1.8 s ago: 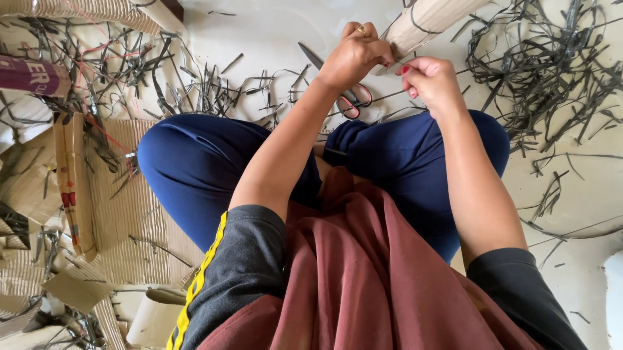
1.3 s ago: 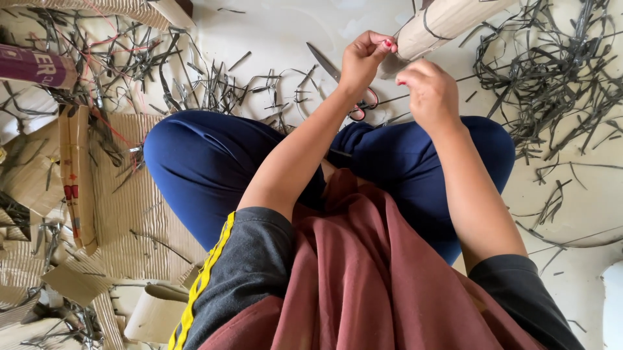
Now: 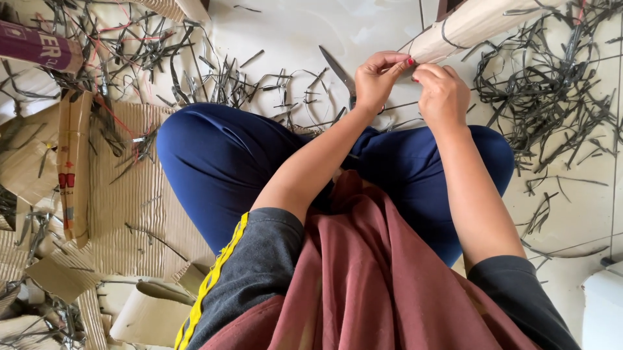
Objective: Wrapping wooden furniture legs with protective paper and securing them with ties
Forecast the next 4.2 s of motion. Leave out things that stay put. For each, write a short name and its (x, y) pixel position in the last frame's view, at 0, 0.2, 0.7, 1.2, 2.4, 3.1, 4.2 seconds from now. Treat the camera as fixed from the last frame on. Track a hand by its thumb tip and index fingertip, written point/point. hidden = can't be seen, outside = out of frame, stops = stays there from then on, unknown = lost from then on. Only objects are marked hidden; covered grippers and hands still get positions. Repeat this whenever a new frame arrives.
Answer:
right hand: (426, 80)/(415, 75) (426, 81)/(413, 75) (423, 81)/(414, 76) (413, 88)/(407, 80) (434, 68)/(435, 67) (437, 64)/(443, 62) (415, 66)/(417, 61)

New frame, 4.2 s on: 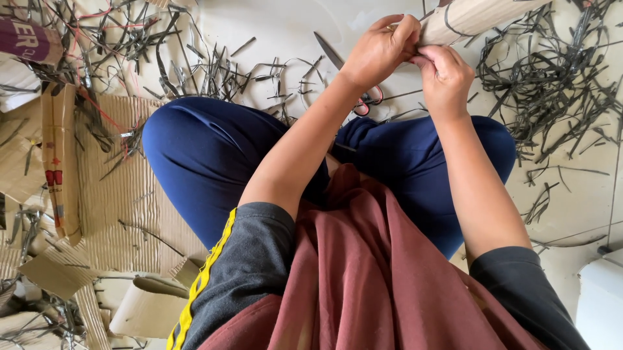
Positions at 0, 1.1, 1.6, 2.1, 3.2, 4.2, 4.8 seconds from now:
left hand: (413, 47)/(410, 34) (415, 47)/(410, 39) (411, 48)/(406, 40) (411, 45)/(413, 37) (405, 62)/(408, 46) (400, 55)/(381, 42) (391, 47)/(370, 45)
right hand: (417, 56)/(420, 50) (432, 64)/(433, 62) (422, 68)/(424, 68) (418, 64)/(414, 63) (425, 62)/(419, 53) (417, 59)/(413, 58) (423, 61)/(421, 58)

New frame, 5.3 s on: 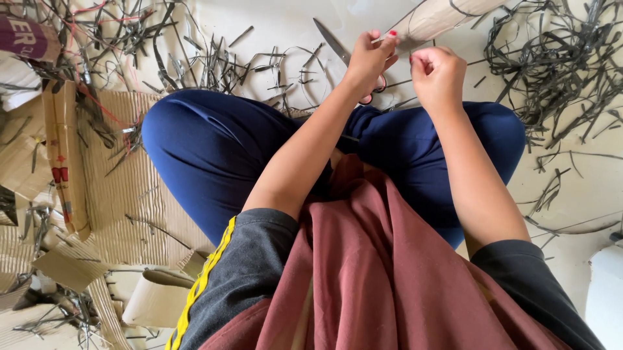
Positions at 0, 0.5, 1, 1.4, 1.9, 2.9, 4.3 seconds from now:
scissors with red and black handles: (349, 60) (349, 60) (335, 55) (432, 84) (427, 82) (420, 73) (330, 67)
thin black plastic tie: (410, 36) (399, 45) (400, 31) (398, 37) (396, 32) (398, 31) (420, 22)
left hand: (392, 40)/(383, 35) (394, 48)/(394, 46) (388, 42)/(391, 40) (376, 40)/(382, 43) (371, 37)/(379, 39) (366, 39)/(378, 41) (311, 25)/(294, 14)
right hand: (415, 60)/(413, 60) (383, 67)/(383, 64) (356, 89)/(359, 71) (426, 127)/(471, 132) (447, 103)/(440, 115) (433, 81)/(431, 108) (331, 85)/(329, 82)

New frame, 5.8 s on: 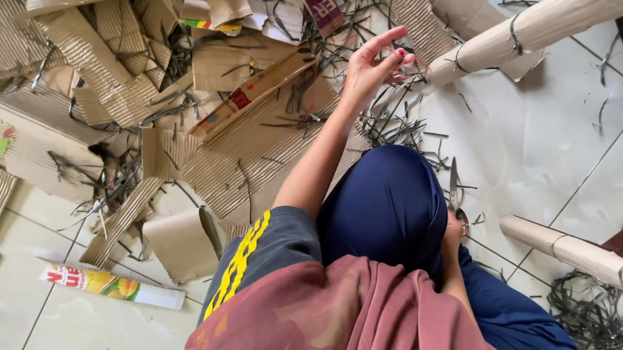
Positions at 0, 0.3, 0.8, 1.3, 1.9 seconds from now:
long black plastic strip: hidden hidden hidden outside (579, 209)
left hand: (403, 55)/(403, 29) (405, 111)/(414, 92) (369, 42)/(369, 22) (398, 31)/(397, 28) (547, 238)/(564, 224)
right hand: (437, 216)/(435, 212) (428, 214)/(425, 211) (426, 210)/(423, 208) (440, 210)/(438, 210) (507, 242)/(512, 232)

